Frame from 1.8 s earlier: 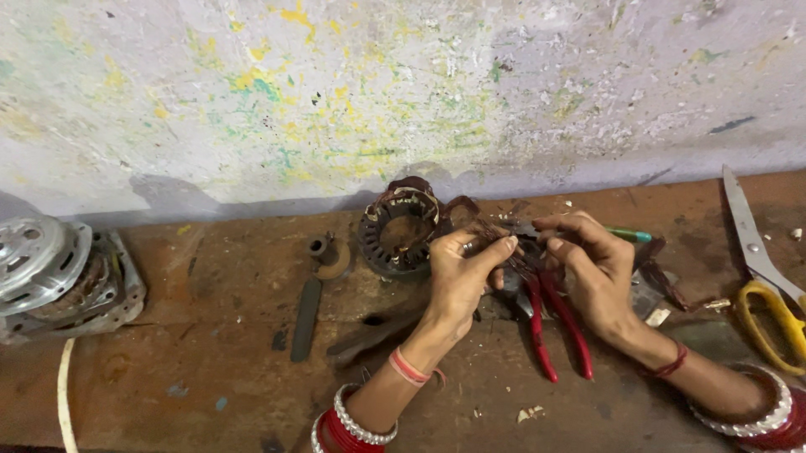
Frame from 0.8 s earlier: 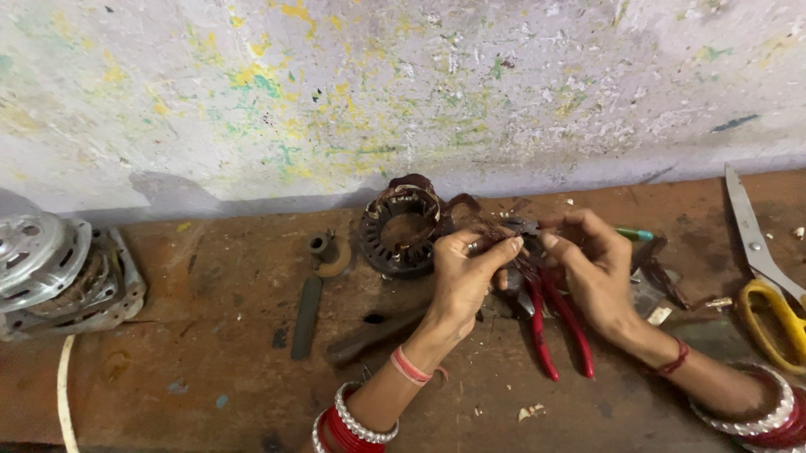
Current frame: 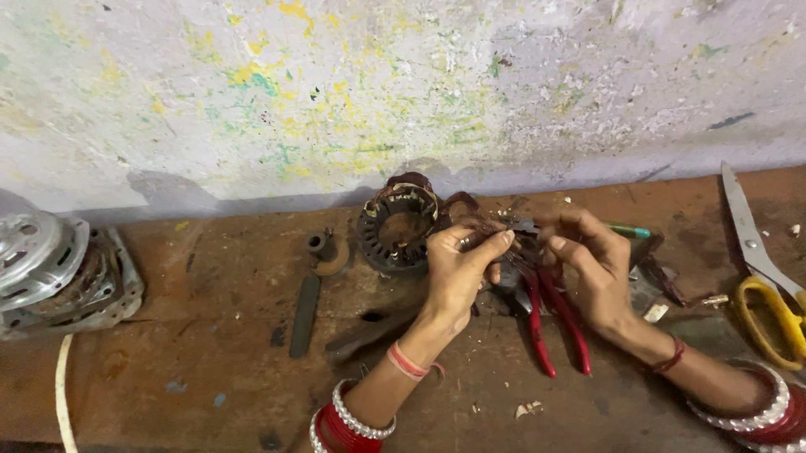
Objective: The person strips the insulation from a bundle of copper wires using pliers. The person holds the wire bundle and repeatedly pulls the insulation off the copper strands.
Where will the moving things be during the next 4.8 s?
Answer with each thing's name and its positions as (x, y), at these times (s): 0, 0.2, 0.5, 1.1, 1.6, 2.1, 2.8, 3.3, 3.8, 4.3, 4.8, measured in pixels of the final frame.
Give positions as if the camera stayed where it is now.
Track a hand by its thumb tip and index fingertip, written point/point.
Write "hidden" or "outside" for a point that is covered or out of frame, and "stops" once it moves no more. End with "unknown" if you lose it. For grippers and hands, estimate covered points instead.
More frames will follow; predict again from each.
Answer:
left hand: (509, 237)/(508, 235) (510, 239)/(512, 235) (511, 239)/(512, 236) (511, 238)/(514, 239) (515, 244)/(518, 238) (513, 240)/(516, 240) (516, 244)/(519, 243) (516, 243)/(519, 242) (505, 234)/(510, 240) (504, 233)/(507, 234) (520, 250)/(521, 242)
right hand: (561, 246)/(546, 222) (556, 246)/(537, 210) (557, 242)/(548, 222) (550, 244)/(543, 233) (541, 240)/(540, 234) (534, 247)/(532, 249) (554, 236)/(545, 229) (555, 234)/(543, 228) (544, 246)/(534, 244) (547, 245)/(534, 236) (549, 254)/(531, 217)

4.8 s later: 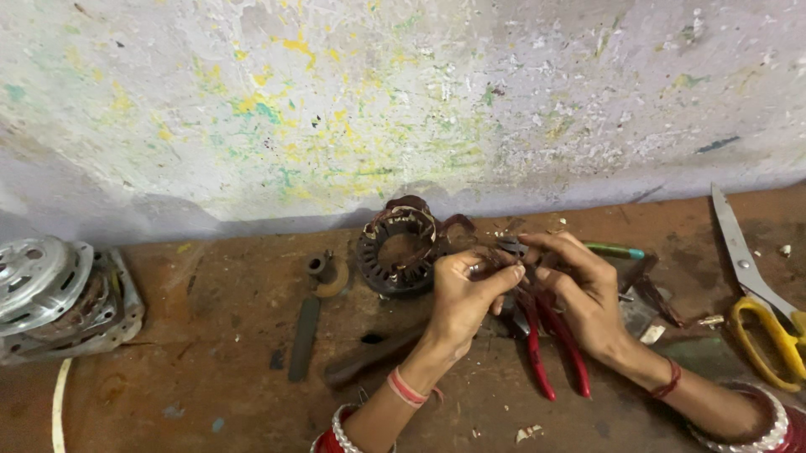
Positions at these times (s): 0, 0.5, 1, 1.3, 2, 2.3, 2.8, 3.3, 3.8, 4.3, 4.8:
left hand: (517, 272)/(518, 264) (514, 266)/(517, 261) (511, 263)/(514, 260) (514, 265)/(516, 262) (501, 254)/(502, 256) (507, 258)/(508, 256) (510, 261)/(513, 260) (510, 261)/(511, 255) (512, 262)/(513, 257) (508, 258)/(511, 255) (514, 264)/(515, 261)
right hand: (545, 275)/(527, 239) (550, 273)/(530, 240) (549, 271)/(530, 237) (551, 262)/(537, 250) (531, 270)/(526, 275) (548, 255)/(535, 254) (534, 265)/(531, 267) (552, 259)/(537, 241) (548, 262)/(539, 251) (541, 265)/(537, 267) (550, 267)/(538, 238)

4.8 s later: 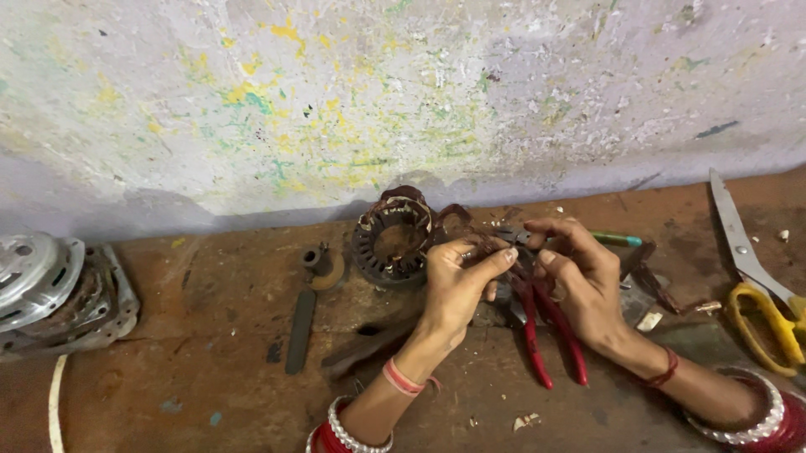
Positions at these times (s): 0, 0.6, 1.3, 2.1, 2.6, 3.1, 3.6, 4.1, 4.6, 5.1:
right hand: (547, 257)/(535, 228) (542, 251)/(527, 244) (535, 256)/(529, 253) (536, 256)/(530, 252) (535, 262)/(535, 261) (535, 263)/(524, 254) (534, 260)/(529, 257) (533, 262)/(530, 261) (537, 257)/(527, 255) (536, 260)/(523, 253)

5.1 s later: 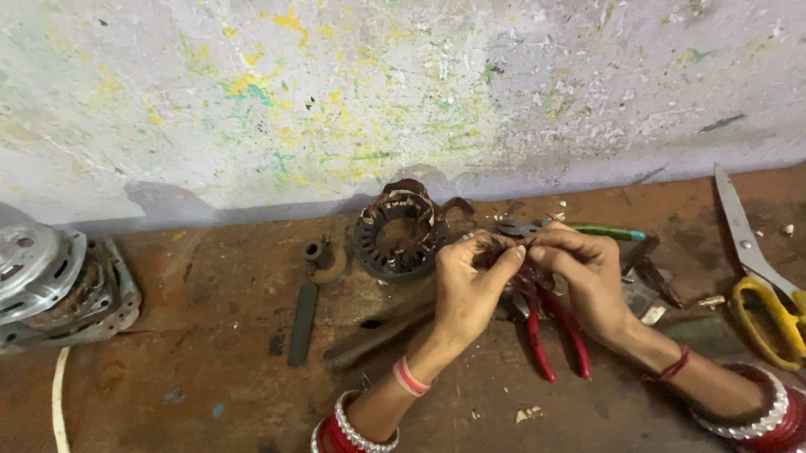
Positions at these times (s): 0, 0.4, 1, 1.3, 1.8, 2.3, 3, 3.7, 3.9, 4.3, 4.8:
left hand: (518, 253)/(523, 249) (519, 251)/(522, 249) (505, 241)/(508, 243) (509, 242)/(512, 241) (512, 244)/(519, 239) (517, 246)/(523, 243) (515, 243)/(519, 242) (510, 238)/(515, 242) (512, 240)/(516, 242) (518, 246)/(520, 244) (521, 251)/(521, 247)
right hand: (538, 254)/(526, 248) (534, 256)/(532, 258) (540, 244)/(527, 244) (534, 246)/(526, 247) (548, 236)/(536, 232) (538, 247)/(529, 242) (549, 228)/(526, 245) (542, 236)/(527, 243) (535, 243)/(524, 241) (539, 244)/(531, 239) (539, 245)/(530, 243)

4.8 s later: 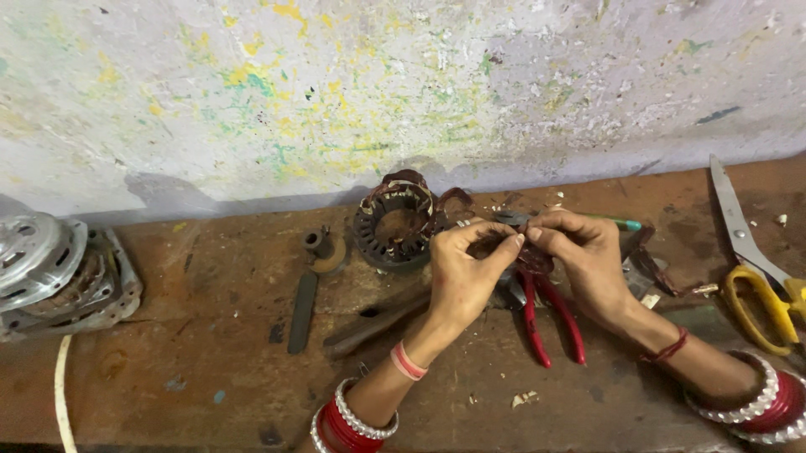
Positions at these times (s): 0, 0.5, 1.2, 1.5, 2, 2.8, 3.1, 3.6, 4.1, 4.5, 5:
copper wire bundle: (526, 252) (514, 247) (521, 247) (523, 247) (519, 244) (513, 239) (513, 238) (508, 237) (489, 230) (502, 233) (510, 242)
left hand: (518, 238)/(519, 234) (501, 226)/(504, 227) (518, 239)/(517, 232) (516, 237)/(517, 235) (508, 232)/(512, 231) (508, 232)/(513, 228) (509, 235)/(516, 231) (505, 231)/(508, 232) (493, 227)/(496, 226) (500, 225)/(503, 227) (511, 234)/(505, 231)
right hand: (536, 233)/(528, 231) (532, 236)/(527, 238) (555, 208)/(534, 217) (540, 223)/(529, 229) (538, 228)/(529, 233) (542, 227)/(529, 207) (542, 224)/(527, 210) (646, 157)/(698, 76) (495, 173)/(508, 188) (518, 223)/(508, 213) (524, 227)/(511, 231)

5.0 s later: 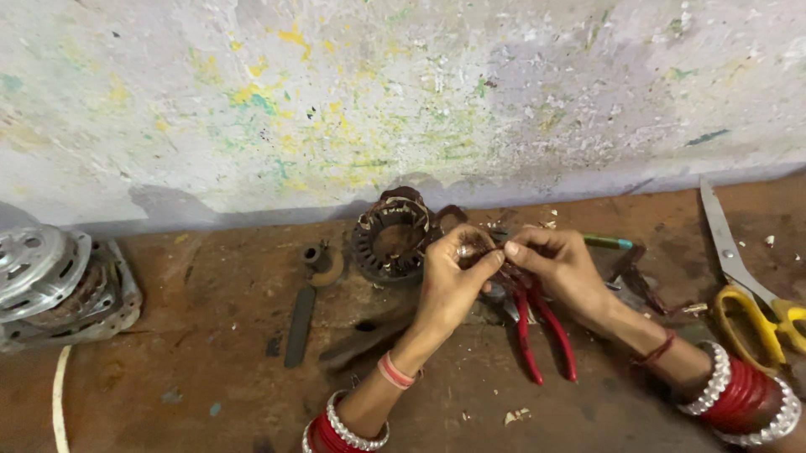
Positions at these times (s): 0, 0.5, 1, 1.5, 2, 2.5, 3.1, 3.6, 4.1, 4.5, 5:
right hand: (513, 246)/(502, 250) (542, 214)/(517, 229) (532, 233)/(519, 234) (522, 251)/(513, 244) (530, 243)/(522, 230) (526, 248)/(519, 230) (525, 253)/(518, 231) (523, 256)/(518, 238) (534, 245)/(518, 234) (522, 254)/(517, 250) (533, 242)/(519, 233)

